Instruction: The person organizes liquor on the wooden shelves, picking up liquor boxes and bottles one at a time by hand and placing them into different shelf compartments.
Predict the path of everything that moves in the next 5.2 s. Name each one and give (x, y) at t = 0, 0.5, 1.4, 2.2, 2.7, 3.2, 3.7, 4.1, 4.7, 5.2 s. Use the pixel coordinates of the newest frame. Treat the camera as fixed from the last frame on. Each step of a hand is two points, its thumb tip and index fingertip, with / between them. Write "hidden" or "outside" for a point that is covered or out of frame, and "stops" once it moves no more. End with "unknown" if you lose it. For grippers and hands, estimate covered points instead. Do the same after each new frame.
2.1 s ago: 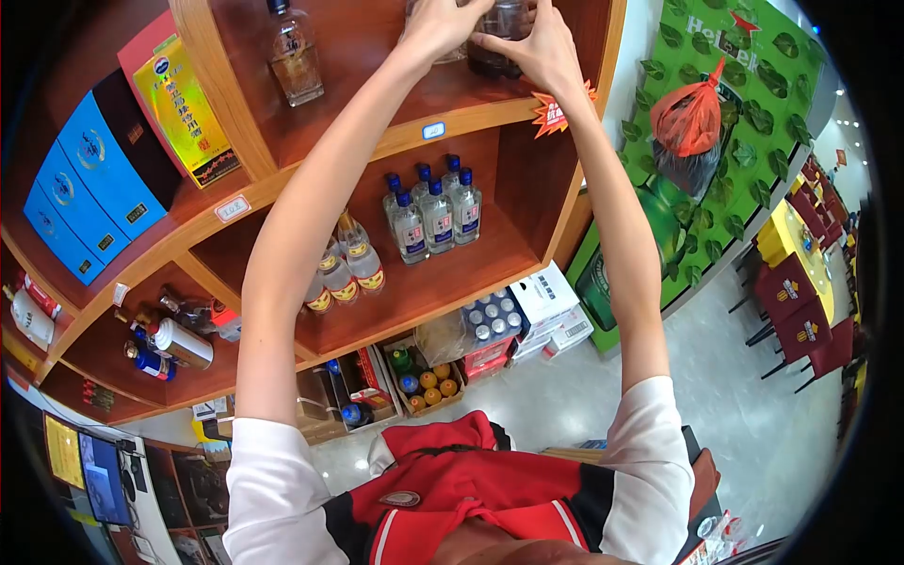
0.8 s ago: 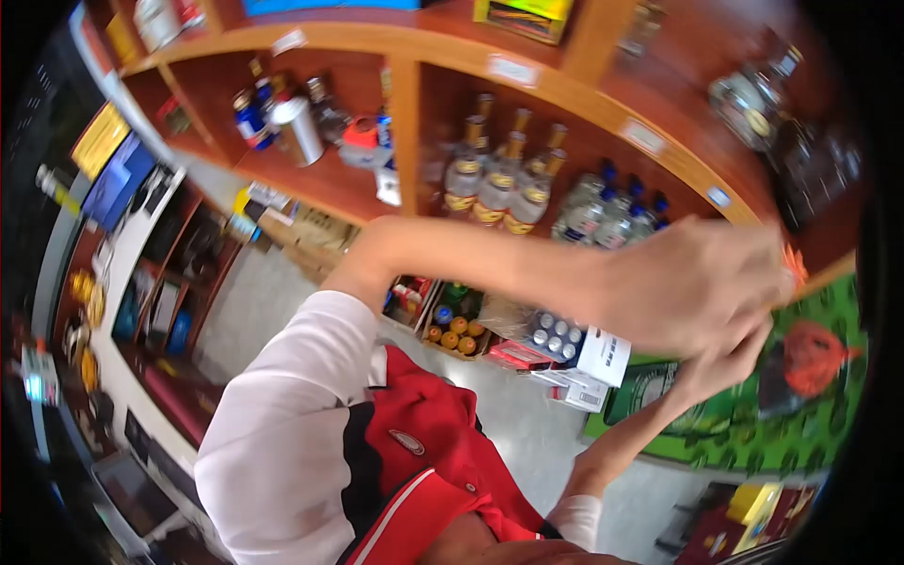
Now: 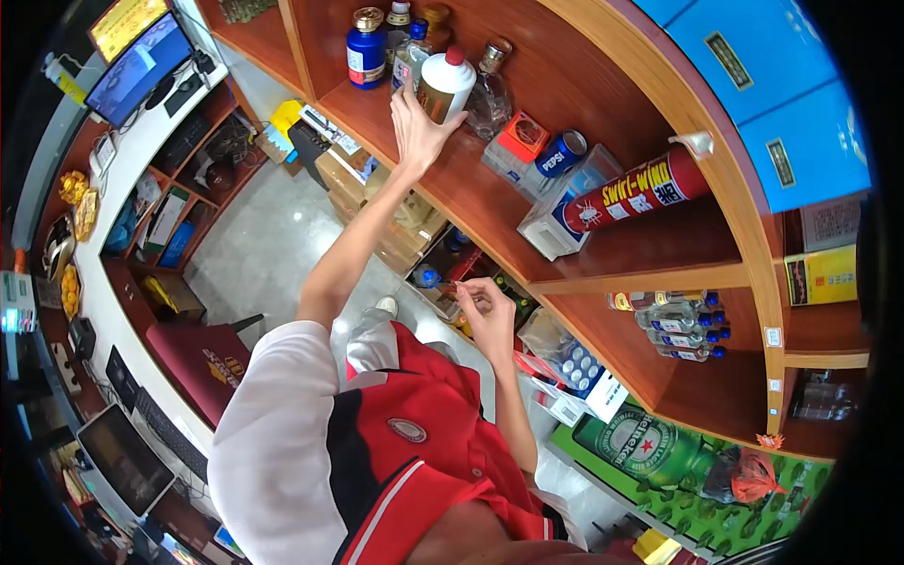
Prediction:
white bottle with gold label and red cap: (444, 86) (446, 83) (457, 232) (798, 464) (840, 364) (838, 336) (827, 287) (804, 291) hidden hidden
left hand: (464, 116)/(410, 76) (466, 106)/(415, 74) (431, 251)/(438, 199) unknown
right hand: (460, 290)/(463, 289) (468, 276)/(468, 275) (448, 304)/(525, 286) (745, 476)/(784, 467) (798, 376)/(822, 354) (797, 358)/(819, 323) (804, 303)/(824, 299) (806, 299)/(821, 282) (734, 419)/(737, 412) (492, 296)/(494, 297)

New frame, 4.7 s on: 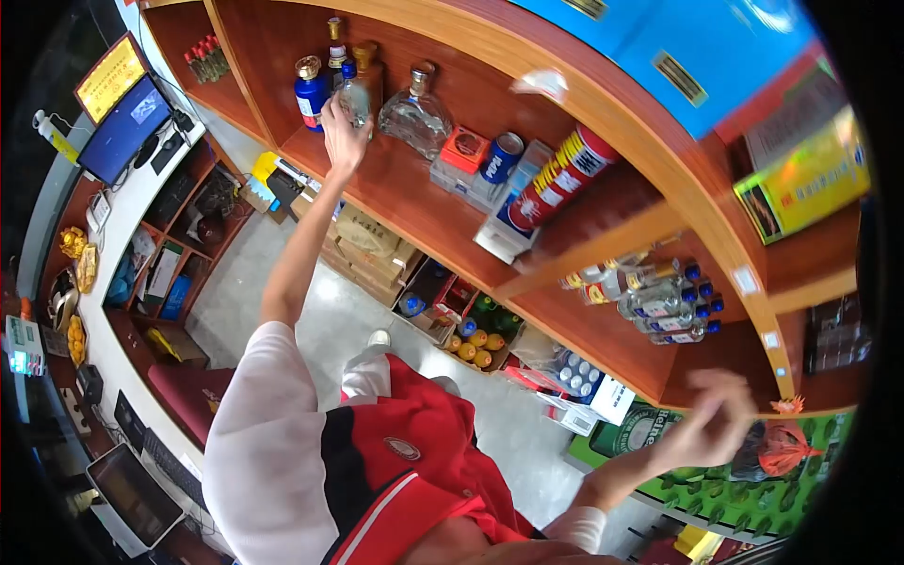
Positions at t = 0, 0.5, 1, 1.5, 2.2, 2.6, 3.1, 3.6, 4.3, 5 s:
clear flat bottle with blue cap: (353, 99) (358, 98) (355, 177) (553, 364) (845, 318) (844, 247) (832, 222) stops
left hand: (371, 118)/(338, 93) (369, 108)/(332, 80) (316, 174)/(341, 118) (557, 479)/(584, 278) unknown
right hand: (713, 383)/(716, 374) (440, 301)/(443, 302) (370, 259)/(398, 216) (531, 426)/(614, 414) (807, 328)/(831, 308) (800, 272)/(820, 245) (795, 238)/(803, 218) (807, 259)/(811, 241) (451, 322)/(456, 319) (379, 258)/(381, 259)

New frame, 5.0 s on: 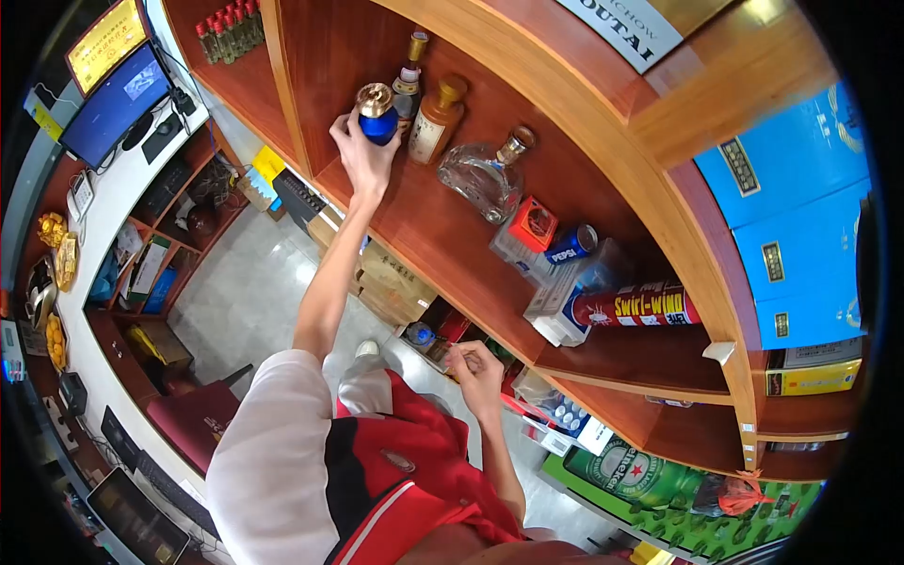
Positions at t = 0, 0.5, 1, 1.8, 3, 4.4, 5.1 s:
blue bottle with gold cap: (377, 117) (423, 261) (553, 452) (795, 464) (794, 429) (787, 426) (787, 426)
left hand: (399, 130)/(355, 108) (394, 266)/(407, 205) (559, 489)/(599, 414) unknown
right hand: (451, 352)/(452, 351) (423, 333)/(476, 314) (543, 497)/(620, 496) (770, 469)/(789, 463) (778, 439)/(781, 444) (640, 478)/(630, 484) (512, 411)/(501, 426)

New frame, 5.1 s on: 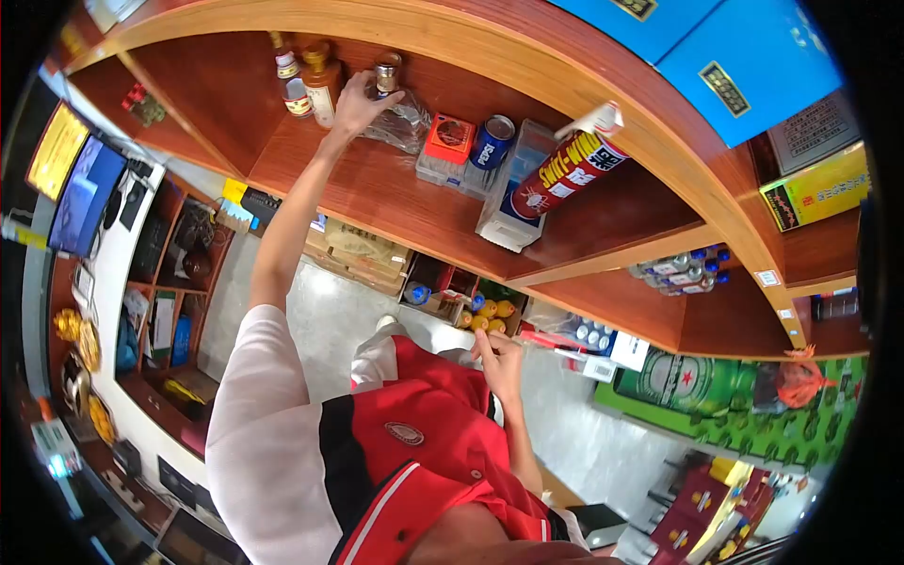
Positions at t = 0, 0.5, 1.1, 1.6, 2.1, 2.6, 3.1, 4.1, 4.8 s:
wide clear Martell decanter: (394, 116) (393, 116) (372, 120) (321, 205) (477, 393) (761, 472) (843, 366) (829, 278) (827, 284)
left hand: (402, 96)/(377, 77) (402, 92)/(385, 84) (379, 96)/(364, 99) (277, 169)/(290, 171) (384, 392)/(429, 352) (768, 491)/(786, 436) unknown
right hand: (478, 332)/(475, 353) (443, 303)/(440, 323) (416, 283)/(418, 306) (340, 257)/(377, 204) (491, 412)/(529, 374) (712, 474)/(759, 450) (823, 369)/(842, 361) (812, 286)/(830, 283) (817, 293)/(842, 288)

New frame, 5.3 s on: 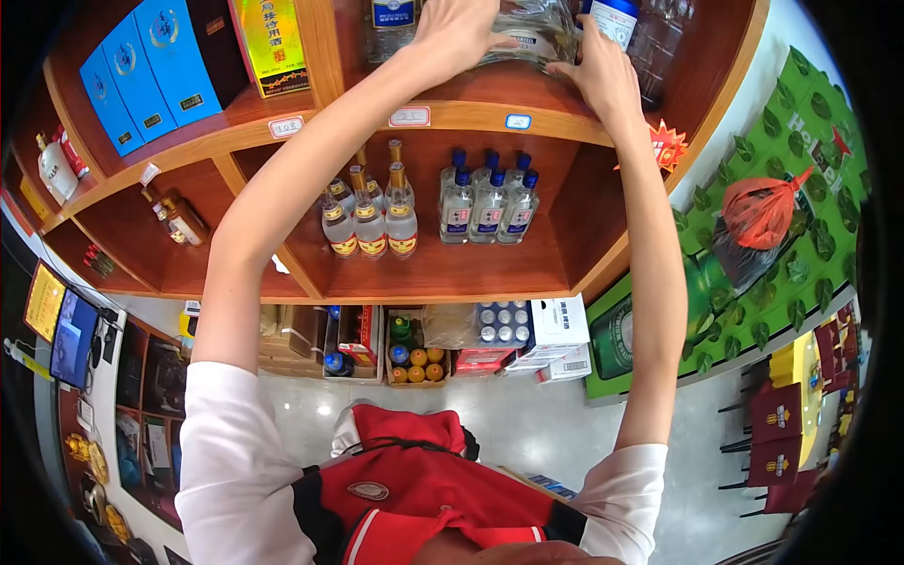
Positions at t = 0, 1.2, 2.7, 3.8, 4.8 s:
amber ceramic bottle with gold cap: (185, 219) (179, 208) (192, 294) (432, 6) (406, 22)
left hand: (502, 36)/outside (185, 211)/(157, 215) (133, 306)/(160, 274) outside (394, 215)/(378, 156)
right hand: (548, 67)/(580, 34) (247, 356)/(251, 353) (204, 324)/(224, 307) (419, 89)/(476, 37) (379, 79)/(415, 53)

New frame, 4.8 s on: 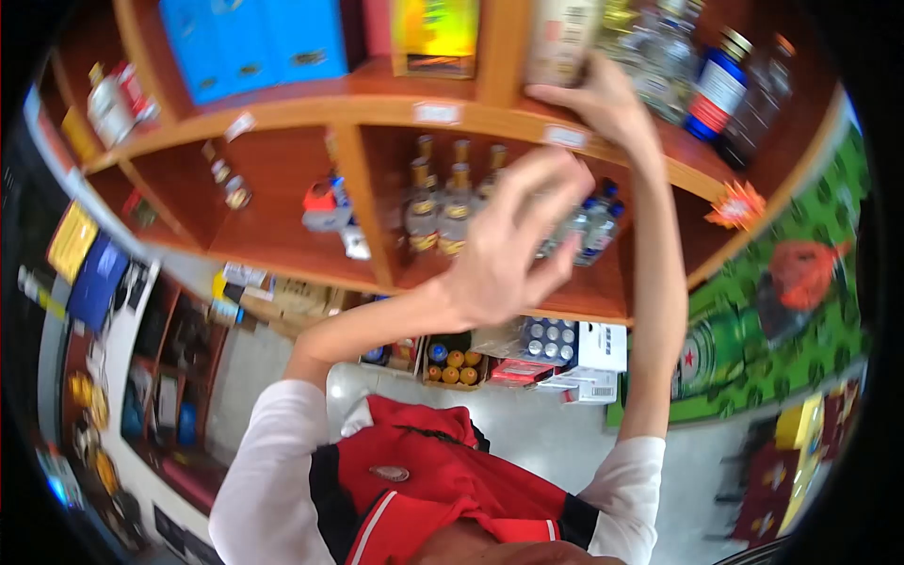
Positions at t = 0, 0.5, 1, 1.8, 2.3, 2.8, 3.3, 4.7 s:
amber ceramic bottle with gold cap: (561, 40) hidden hidden hidden hidden (561, 15) stops
slim clear bottle with gold cap and red-yellow label: (227, 179) (227, 179) (225, 175) (245, 224) (284, 311) (599, 155) (739, 130) (778, 125)
left hand: (561, 237)/(577, 181) (267, 242)/(263, 239) (232, 168)/(212, 162) (211, 201)/(215, 201) (217, 300)/(227, 257) (689, 114)/(660, 41) (788, 91)/(766, 57) (745, 170)/(741, 105)
right hand: (535, 90)/(562, 71) (435, 210)/(449, 187) (313, 322)/(317, 318) (266, 280)/(286, 257) (314, 345)/(317, 296) (601, 305)/(683, 246) (713, 159)/(740, 153) (730, 183)/(763, 169)

